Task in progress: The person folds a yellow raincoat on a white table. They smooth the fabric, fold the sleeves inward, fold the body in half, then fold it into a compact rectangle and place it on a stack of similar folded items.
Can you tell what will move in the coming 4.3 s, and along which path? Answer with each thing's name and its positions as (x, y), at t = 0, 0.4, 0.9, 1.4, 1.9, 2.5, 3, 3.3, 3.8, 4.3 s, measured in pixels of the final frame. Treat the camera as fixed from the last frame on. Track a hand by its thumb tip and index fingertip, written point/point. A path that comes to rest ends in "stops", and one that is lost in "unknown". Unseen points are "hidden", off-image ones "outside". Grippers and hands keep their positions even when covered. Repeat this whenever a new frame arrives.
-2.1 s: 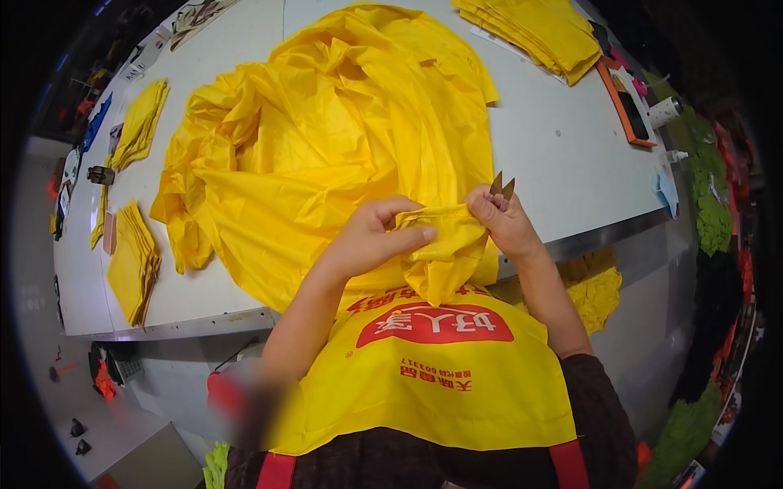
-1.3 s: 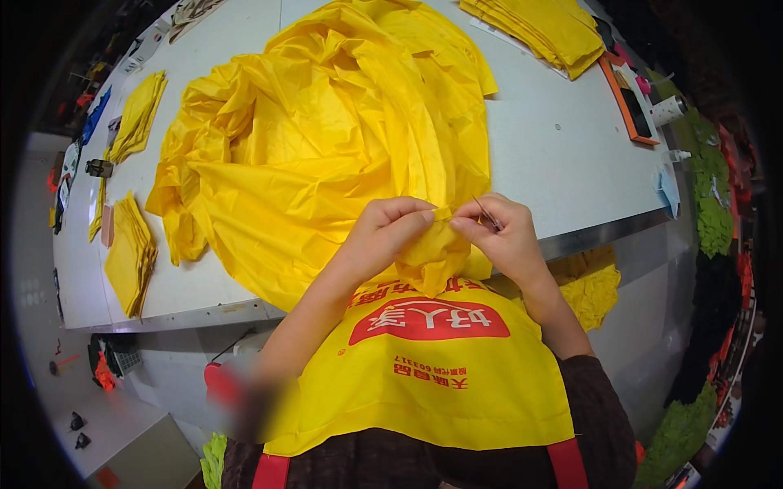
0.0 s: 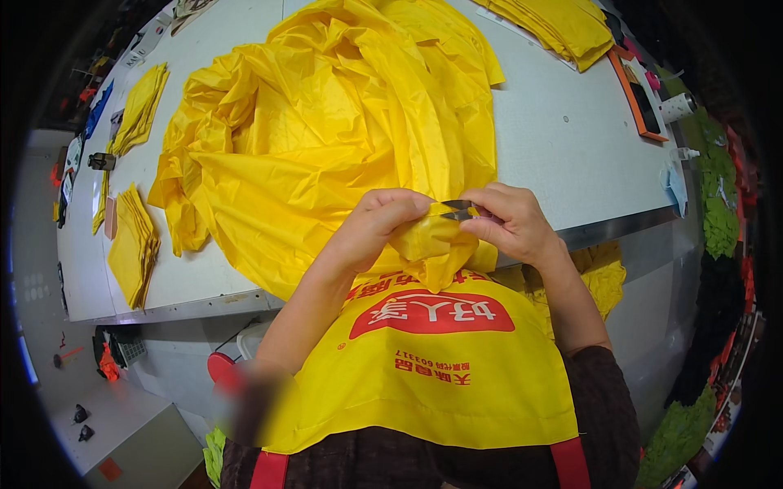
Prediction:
yellow raincoat: (336, 147) (337, 147) (337, 146) (335, 140) (339, 126) (342, 136) (342, 138) (346, 133) (358, 140) (381, 147)
pink-handled thread snips: (470, 210) (465, 213) (480, 202) (476, 174) hidden hidden (503, 193) (514, 199) (529, 229) (568, 258)
left hand: (419, 204)/(437, 210) (421, 205)/(438, 212) (417, 204)/(433, 204) (418, 203)/(411, 183) (378, 173)/(368, 176) (114, 212)/(115, 193) (473, 240)/(458, 238) (407, 140)/(417, 150) (423, 179)/(434, 186) (400, 175)/(382, 151)
right hand: (465, 230)/(468, 204) (460, 231)/(463, 209) (458, 225)/(463, 203) (447, 182)/(459, 185) (422, 216)/(428, 207) (496, 192)/(497, 189) (482, 201)/(473, 194) (504, 197)/(481, 199) (497, 230)/(497, 219) (540, 256)/(548, 241)

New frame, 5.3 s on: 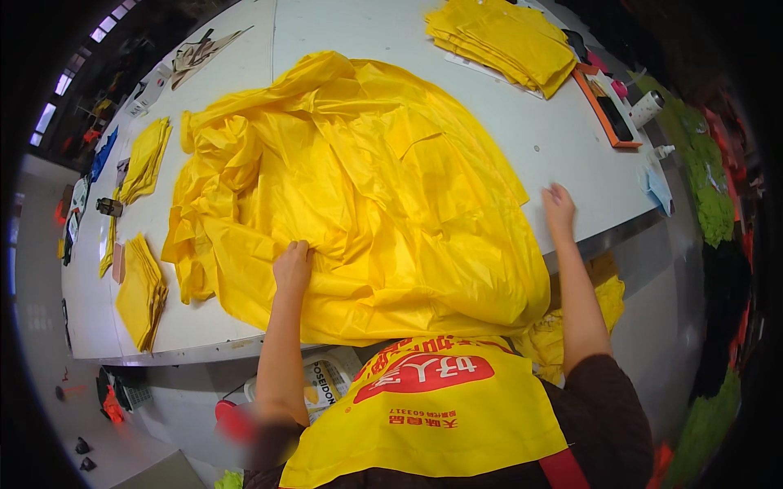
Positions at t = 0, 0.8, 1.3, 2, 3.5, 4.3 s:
yellow raincoat: (352, 205) (342, 235) (345, 215) (337, 223) stops
pink-handled thread snips: hidden hidden (467, 121) (456, 176) (383, 209) (491, 136)
left hand: (311, 251)/(304, 250) (379, 238)/(372, 222) (368, 210)/(358, 179) (365, 226)/(361, 218) (364, 218)/(361, 216) (342, 207)/(345, 209)
right hand: (544, 190)/(551, 184) (465, 160)/(476, 142) (467, 124)/(469, 117) (458, 179)/(454, 173) (391, 218)/(391, 207) (489, 142)/(492, 133)

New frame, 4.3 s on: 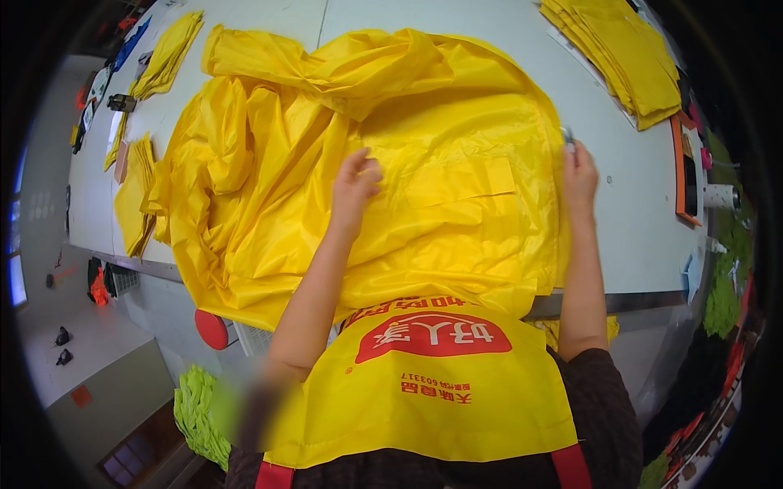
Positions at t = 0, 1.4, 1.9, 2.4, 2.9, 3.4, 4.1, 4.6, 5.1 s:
yellow raincoat: (365, 177) (363, 189) (289, 198) (255, 251) (233, 361) (201, 370) (288, 110) (312, 124) (302, 164)
pink-handled thread snips: (570, 142) (613, 187) stops
left hand: (372, 164)/(375, 164) (395, 167)/(398, 195) (456, 124)/(447, 86) (252, 335)/(253, 333) (179, 470)/(172, 473) (134, 425)/(123, 425) (190, 102)/(169, 83) (271, 217)/(245, 208) (213, 247)/(187, 242)
right hand: (566, 149)/(572, 139) (503, 213)/(510, 219) (393, 287)/(386, 278) (334, 294)/(314, 286) (239, 380)/(247, 372) (233, 416)/(207, 384) outside (371, 264)/(376, 240) (538, 320)/(544, 307)

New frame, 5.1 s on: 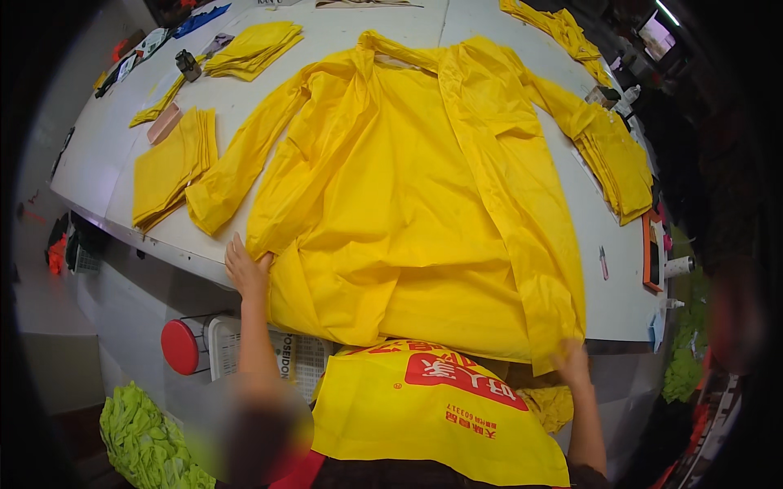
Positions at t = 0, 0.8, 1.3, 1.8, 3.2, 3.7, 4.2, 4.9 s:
yellow raincoat: (410, 202) (434, 203) (448, 207) (452, 207) (449, 202) (448, 204) (440, 211) (448, 211)
left hand: (264, 251)/(238, 233) (230, 157)/(236, 150) (450, 283)/(449, 255) (489, 215)/(477, 217) (492, 231)/(487, 235) (441, 270)/(445, 281) (420, 273)/(421, 277) (447, 264)/(453, 258)
right hand: (558, 354)/(562, 343) (520, 394)/(513, 381) (511, 242)/(514, 237) (503, 251)/(496, 246) (496, 232)/(485, 237) (500, 227)/(491, 229) (455, 249)/(451, 253) (469, 247)/(463, 246)

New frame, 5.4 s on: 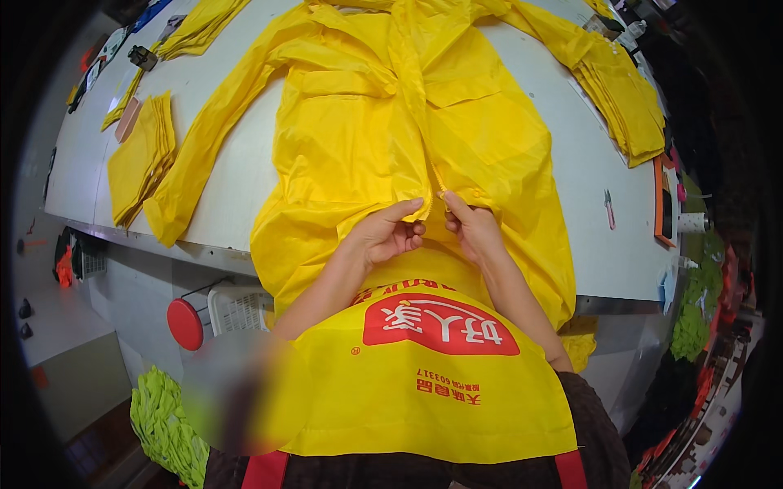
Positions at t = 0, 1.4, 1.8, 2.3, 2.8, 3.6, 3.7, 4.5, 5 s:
yellow raincoat: (414, 153) (413, 158) (410, 157) (417, 152) (403, 138) (347, 119) (343, 122) (385, 133) (386, 164)
pink-handled thread snips: (609, 209) (609, 209) (609, 209) (609, 209) (623, 208) (626, 221) stops
left hand: (416, 201)/(422, 206) (434, 209)/(437, 212) (430, 207)/(431, 210) (408, 225)/(410, 238) (381, 226)/(365, 208) (277, 165)/(276, 168) (262, 174)/(263, 176) (246, 144)/(244, 149) (244, 170)/(245, 166)
right hand: (447, 195)/(444, 199) (448, 208)/(450, 203) (442, 223)/(445, 218) (478, 145)/(476, 136) (594, 204)/(614, 203) (305, 297)/(293, 293) (369, 193)/(358, 174) (531, 293)/(534, 279) (513, 125)/(519, 123)

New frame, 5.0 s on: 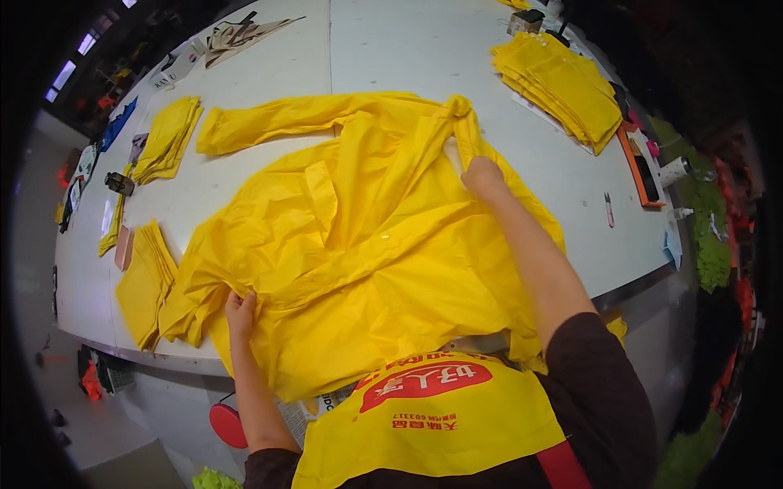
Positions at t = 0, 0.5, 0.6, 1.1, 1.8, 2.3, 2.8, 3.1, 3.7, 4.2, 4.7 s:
yellow raincoat: (373, 251) (390, 226) (397, 235) (388, 235) (328, 282) (330, 273) (365, 257) (368, 260) (368, 262) (360, 257) (372, 251)
left hand: (249, 288)/(249, 283) (207, 322)/(204, 315) (216, 318)/(214, 313) (253, 319)/(250, 319) (248, 323)/(247, 311) (247, 324)/(244, 310) (237, 326)/(231, 308) (231, 327)/(227, 309) (237, 335)/(232, 317) (233, 329)/(227, 320) (231, 299)/(205, 298)
right hand: (475, 171)/(480, 166) (557, 123)/(550, 113) (565, 135)/(560, 127) (480, 185)/(480, 173) (458, 271)/(451, 268) (285, 311)/(297, 303) (280, 309)/(279, 306) (276, 322)/(278, 312) (287, 319)/(292, 316) (432, 220)/(430, 216) (498, 185)/(495, 178)

